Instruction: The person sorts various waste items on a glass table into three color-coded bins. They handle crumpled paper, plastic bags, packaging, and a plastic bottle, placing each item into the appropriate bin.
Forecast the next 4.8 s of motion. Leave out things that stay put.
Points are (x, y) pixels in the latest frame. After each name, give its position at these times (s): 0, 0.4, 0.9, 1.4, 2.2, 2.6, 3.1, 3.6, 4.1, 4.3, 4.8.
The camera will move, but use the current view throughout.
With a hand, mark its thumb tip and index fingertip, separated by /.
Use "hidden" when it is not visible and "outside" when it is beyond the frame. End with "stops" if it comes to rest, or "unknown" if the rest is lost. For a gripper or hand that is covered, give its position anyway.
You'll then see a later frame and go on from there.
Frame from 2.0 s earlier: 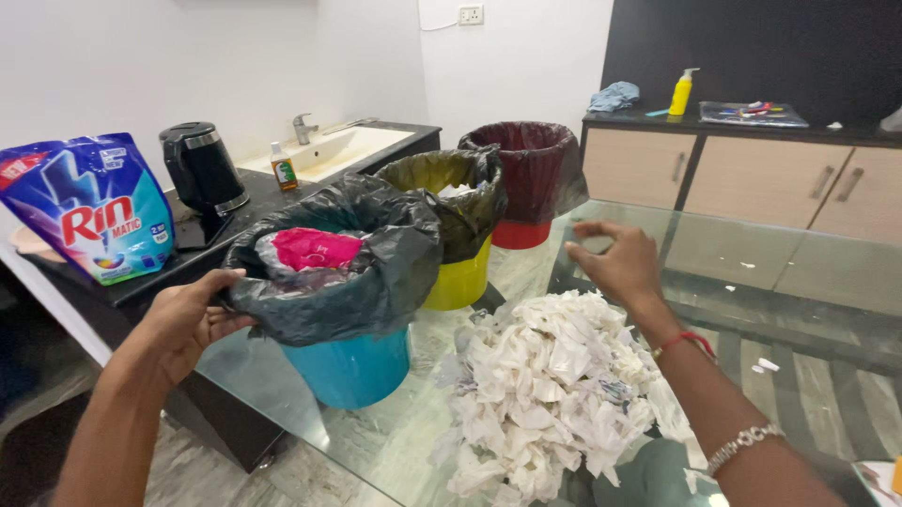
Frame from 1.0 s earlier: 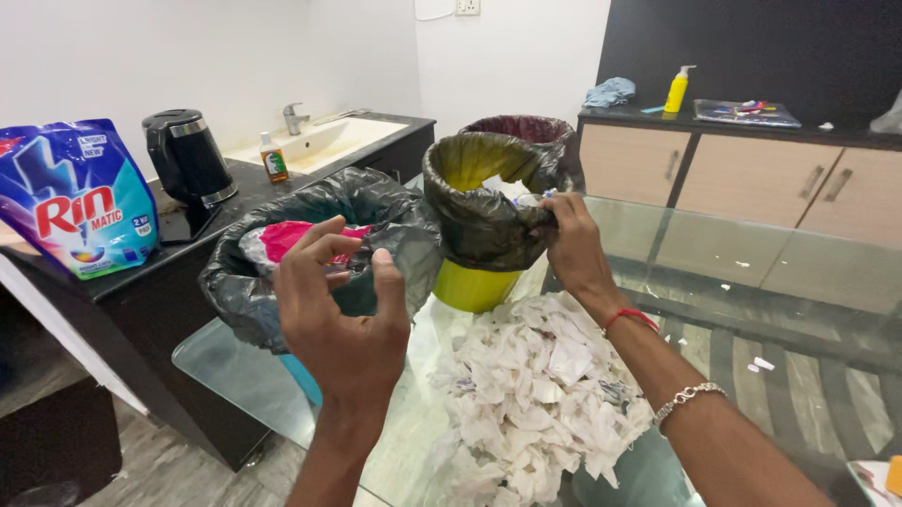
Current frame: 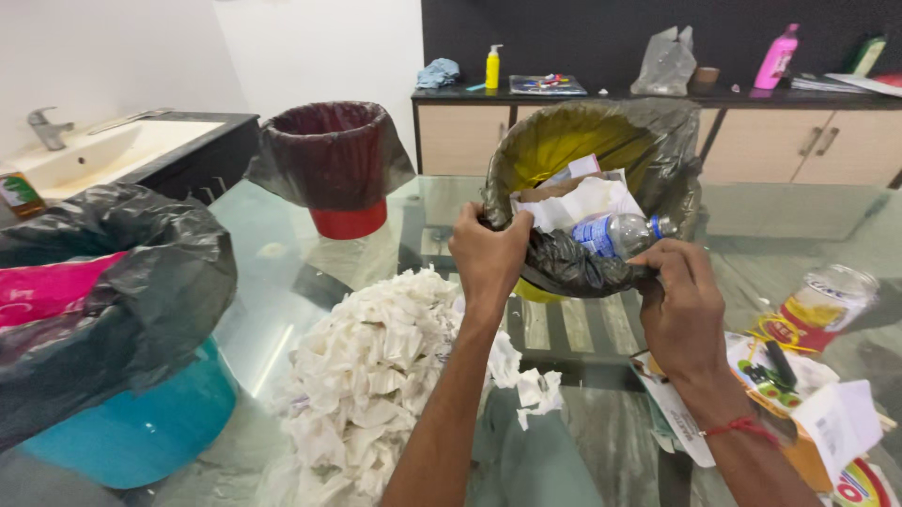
yellow bin with black liner: (589, 197) (626, 219) (655, 240) (646, 242) (629, 234) (630, 254) (629, 234) (608, 231) (610, 237) (603, 234) (613, 240)
orange and white printed packaging: (775, 383) (775, 383) (775, 383) (759, 366) (802, 286) (611, 198) (565, 222) (559, 214) (582, 208) (581, 218) (558, 232)
left hand: (523, 212)/(497, 218) (540, 231)/(527, 231) (559, 234)/(541, 229) (555, 234)/(536, 230) (538, 225)/(518, 230) (548, 232)/(535, 236) (549, 228)/(542, 232) (529, 221)/(526, 222) (524, 223)/(515, 231) (522, 223)/(514, 235) (530, 227)/(526, 228)
right hand: (654, 282)/(643, 261) (672, 328)/(675, 285) (731, 424)/(777, 330) (745, 410)/(741, 321) (798, 317)/(822, 250) (622, 234)/(640, 168) (572, 246)/(565, 227) (575, 256)/(559, 213) (596, 200)/(612, 187) (601, 191)/(629, 180) (582, 239)/(572, 234)

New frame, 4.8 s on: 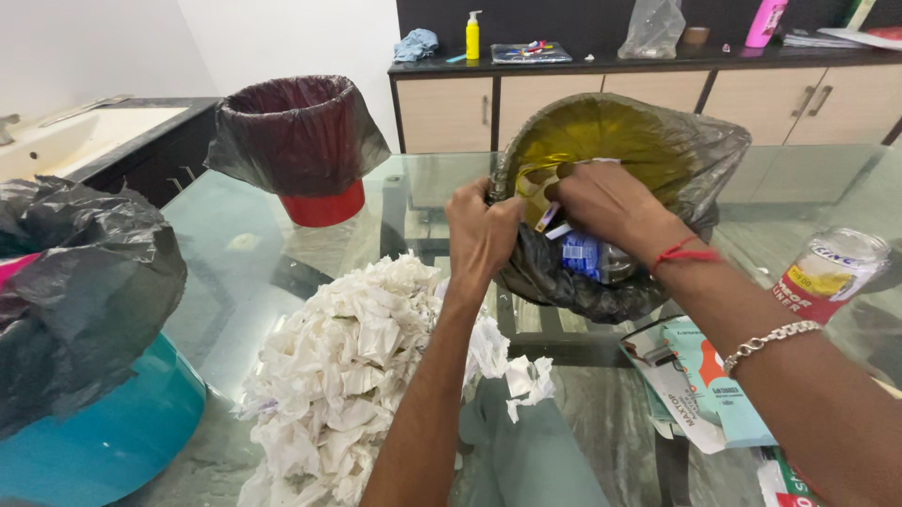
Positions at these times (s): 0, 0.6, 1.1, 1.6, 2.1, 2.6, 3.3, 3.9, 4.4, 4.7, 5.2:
yellow bin with black liner: (606, 206) (596, 191) (607, 198) (611, 201) (612, 199) (613, 201) (591, 187) (609, 197) (593, 183) (581, 177) (582, 180)
orange and white printed packaging: (547, 200) (550, 174) stops
teal box with orange patch: (719, 383) (719, 383) (731, 372) (719, 348) (771, 312) (822, 106) (583, 192) (587, 183) (593, 196) (606, 209) (606, 209)
left hand: (515, 195)/(511, 198) (505, 187)/(498, 195) (509, 192)/(503, 197) (511, 193)/(507, 199) (511, 191)/(506, 201) (512, 192)/(508, 201) (501, 188)/(493, 192) (534, 201)/(526, 205) (521, 187)/(509, 196) (506, 185)/(498, 195) (505, 189)/(499, 199)
right hand: (573, 206)/(562, 202) (658, 187)/(614, 160) (756, 422)/(788, 319) (701, 399)/(737, 322) (748, 361)/(778, 293) (834, 154)/(827, 75) (569, 224)/(581, 178) (567, 242)/(567, 222) (579, 236)/(575, 160) (682, 221)/(692, 179) (854, 371)/(897, 338)

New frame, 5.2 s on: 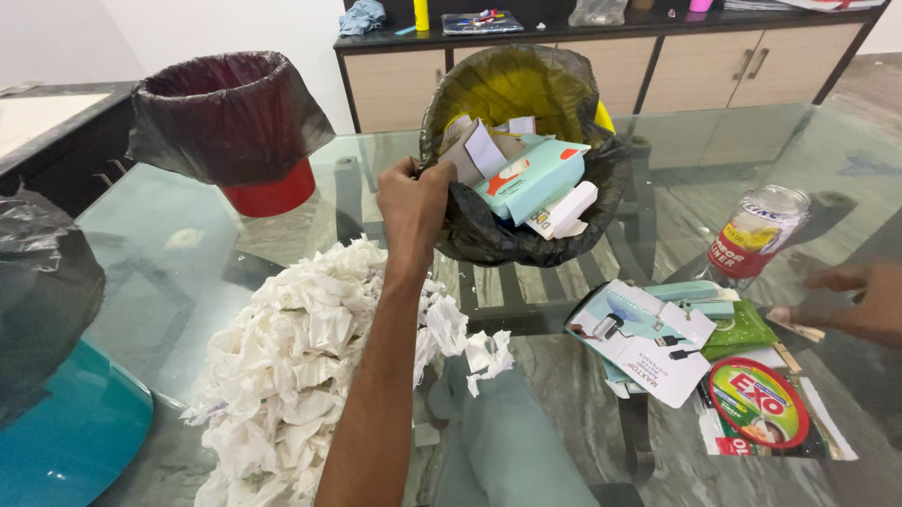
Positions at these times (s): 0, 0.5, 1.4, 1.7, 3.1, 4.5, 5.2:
yellow bin with black liner: (521, 155) (539, 164) (527, 164) (511, 159) (538, 178) (498, 167) (515, 178)
white Maxtop cable package: (641, 341) (641, 341) (629, 313) (660, 287) (497, 158) (484, 163) (484, 163)
left hand: (444, 169)/(441, 180) (456, 171)/(451, 187) (442, 174)/(438, 189) (426, 167)/(419, 186) (456, 160)/(450, 169) (421, 147)/(418, 158) (431, 166)/(431, 164)
right hand: (785, 321)/(821, 287) (689, 334)/(705, 280) (644, 335)/(625, 287) (672, 308)/(653, 271) (541, 180)/(515, 154) (686, 372)/(622, 268) (650, 344)/(636, 292)

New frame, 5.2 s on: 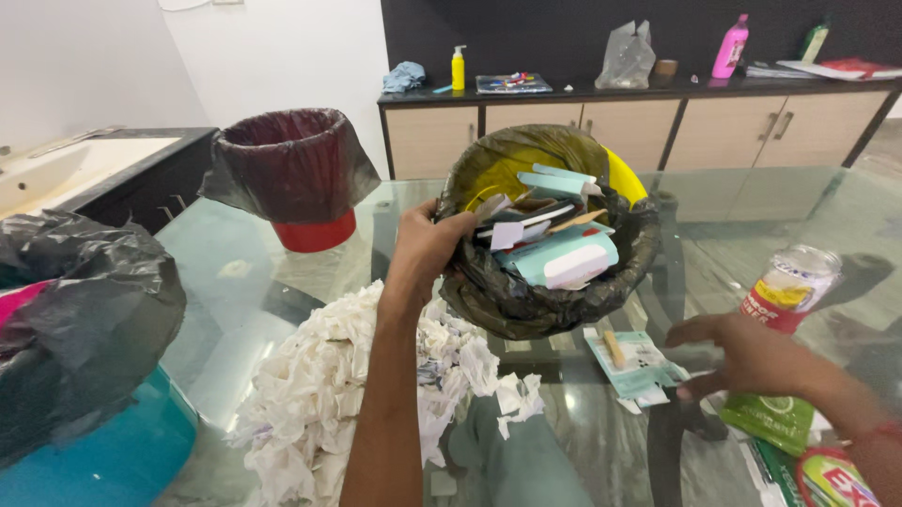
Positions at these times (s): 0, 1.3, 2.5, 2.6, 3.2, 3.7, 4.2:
yellow bin with black liner: (547, 231) (555, 231) (551, 232) (554, 236) (554, 235) (556, 241) (564, 241)
red Exo pack and green wrapper bunch: (810, 458) (776, 445) (826, 295) (815, 247) (572, 144) (523, 201) (523, 209)
left hand: (470, 218)/(468, 215) (475, 224)/(476, 218) (475, 218)/(475, 217) (474, 218)/(476, 215) (478, 213)/(474, 222) (481, 223)/(482, 212) (490, 221)/(488, 221)
right hand: (678, 397)/(662, 343) (809, 492)/(689, 347) (800, 340)/(791, 283) (790, 295)/(791, 240) (587, 131)/(629, 84) (562, 226)/(541, 194) (542, 229)/(509, 150)

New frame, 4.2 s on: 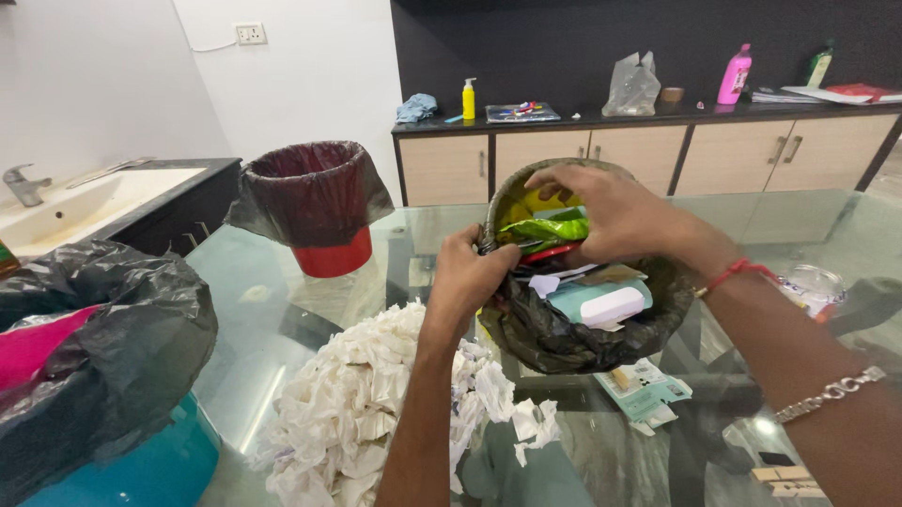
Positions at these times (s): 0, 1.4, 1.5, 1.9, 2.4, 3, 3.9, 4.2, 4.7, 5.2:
red Exo pack and green wrapper bunch: (544, 237) (565, 264) stops
flattened teal carton: (643, 392) (643, 392) (643, 392) (643, 392) (643, 392) (643, 392) (643, 392) (643, 392) (643, 392) (687, 420)
bunch of wooden clothespins: (786, 480) (786, 480) (786, 480) (786, 480) (786, 480) (786, 480) (797, 487) (770, 465) (719, 378) (690, 393)
left hand: (513, 248)/(510, 248) (489, 253)/(490, 249) (488, 254)/(489, 250) (488, 256)/(488, 251) (491, 255)/(493, 248) stops
right hand: (562, 256)/(531, 182) (623, 369)/(668, 355) (623, 388)/(665, 355) (639, 390)/(668, 385) (831, 409)/(844, 384) outside/(865, 486) outside/(767, 468) (787, 504)/(743, 441) (714, 405)/(722, 383) (677, 419)/(695, 381)

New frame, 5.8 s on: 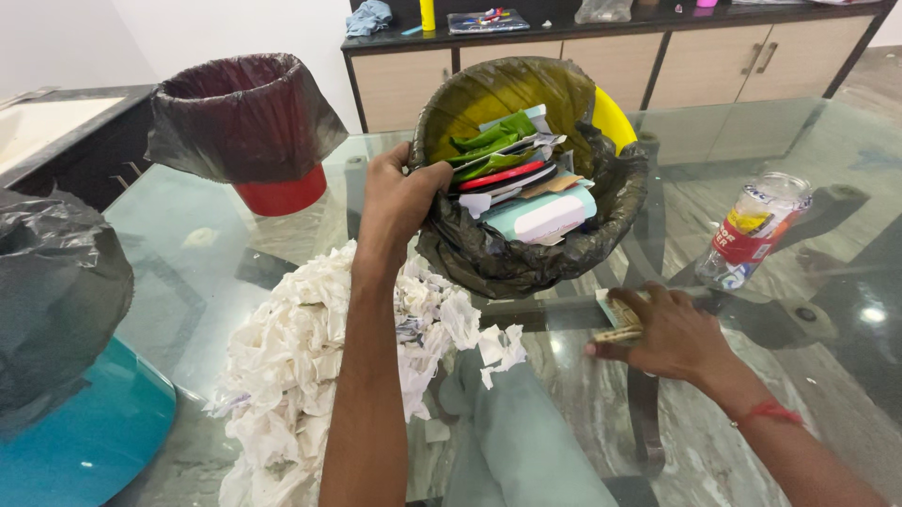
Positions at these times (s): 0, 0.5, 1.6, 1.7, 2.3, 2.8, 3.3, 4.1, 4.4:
yellow bin with black liner: (528, 177) (528, 177) (534, 175) (536, 176) (543, 186) (545, 186) (545, 187) (549, 191) (559, 196)
flattened teal carton: (617, 318) (622, 317) (700, 134) (670, 111) (509, 150) (512, 152) (546, 163) stops
bunch of wooden clothespins: (617, 331) (618, 318) (777, 69) (750, 36) (505, 128) (509, 145) stops
wooden clothespin: hidden hidden (728, 353) (728, 353) (728, 353) (728, 353) (728, 353) (695, 232) (577, 117)
left hand: (442, 173)/(443, 166) (442, 170)/(445, 163) (452, 172)/(451, 162) (452, 173)/(451, 166) (456, 179)/(458, 169) (454, 175)/(457, 170) (452, 183)/(453, 177) (460, 181)/(461, 178) (465, 178)/(465, 179)
right hand: (591, 349)/(615, 295) (616, 337)/(611, 291) (747, 95)/(740, 31) (719, 78)/outside (511, 151)/(485, 129) (534, 131)/(539, 90) (731, 316)/(734, 296) (702, 252)/(700, 234) (590, 128)/(601, 110)

